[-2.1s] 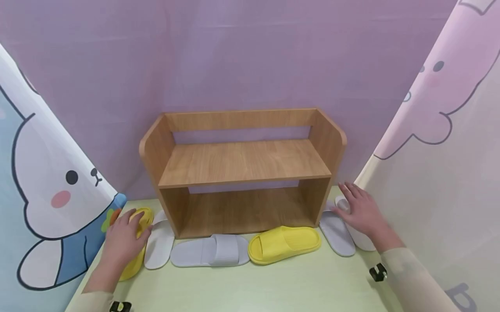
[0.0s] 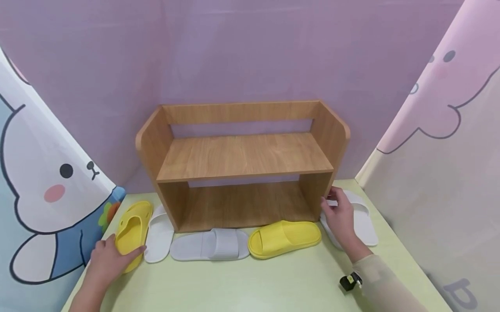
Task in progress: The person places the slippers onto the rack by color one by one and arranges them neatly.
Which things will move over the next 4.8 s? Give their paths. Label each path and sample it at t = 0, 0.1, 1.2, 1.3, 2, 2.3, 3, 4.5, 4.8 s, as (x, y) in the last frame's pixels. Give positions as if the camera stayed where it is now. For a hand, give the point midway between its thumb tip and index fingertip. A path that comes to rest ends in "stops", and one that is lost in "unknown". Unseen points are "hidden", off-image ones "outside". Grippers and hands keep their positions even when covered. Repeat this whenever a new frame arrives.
yellow slipper: (134, 234) (133, 233) (129, 225) (128, 224) (123, 205) (123, 199) (118, 188) (111, 158) (111, 151)
left hand: (126, 244) (127, 245) (119, 246) (118, 242) (111, 224) (112, 218) (108, 208) (103, 177) (102, 172)

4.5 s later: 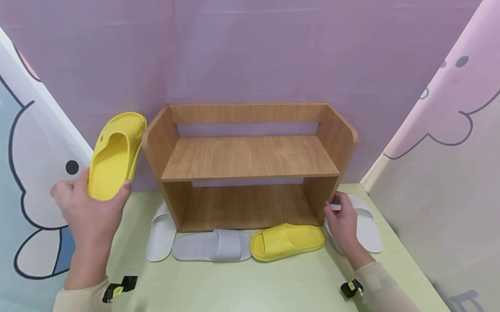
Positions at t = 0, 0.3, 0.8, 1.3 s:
yellow slipper: (116, 156) (116, 149) (117, 139) (137, 135)
left hand: (108, 175) (107, 170) (106, 160) (125, 155)

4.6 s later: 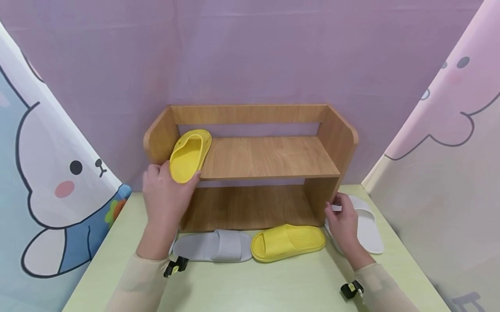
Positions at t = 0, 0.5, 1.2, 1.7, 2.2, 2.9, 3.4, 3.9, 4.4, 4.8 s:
left hand: (183, 170) (182, 169) (173, 176) (164, 184) (166, 197) (171, 203) stops
right hand: (329, 200) (329, 201) (329, 200) (329, 200) (329, 200) (329, 200) (333, 209) (305, 233) (300, 239) (301, 242)

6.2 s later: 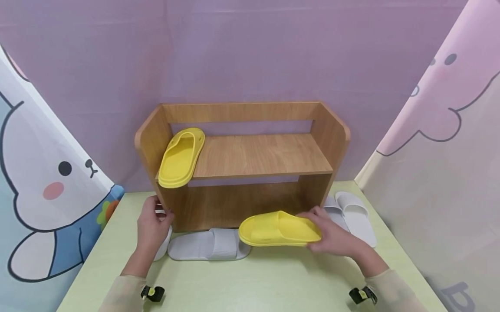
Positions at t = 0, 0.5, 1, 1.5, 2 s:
yellow slipper: (280, 230) (271, 219) (263, 203) (257, 177) (251, 156)
right hand: (300, 234) (293, 224) (288, 211) (280, 189) (270, 168)

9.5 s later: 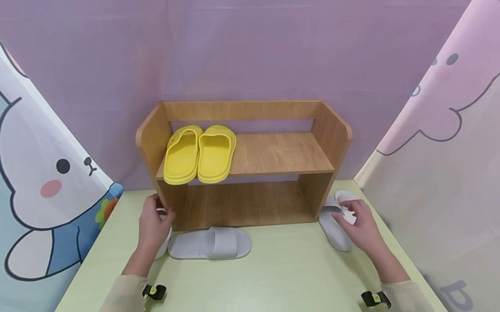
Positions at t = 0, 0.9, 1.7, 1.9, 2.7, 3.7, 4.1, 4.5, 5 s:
light gray slipper: (334, 224) (334, 224) (332, 220) (331, 220) (337, 210) (360, 177) (371, 169) (374, 162) (359, 158)
right hand: (336, 211) (335, 226) (333, 233) (331, 233) (337, 222) (356, 197) (364, 191) (367, 186) (354, 185)

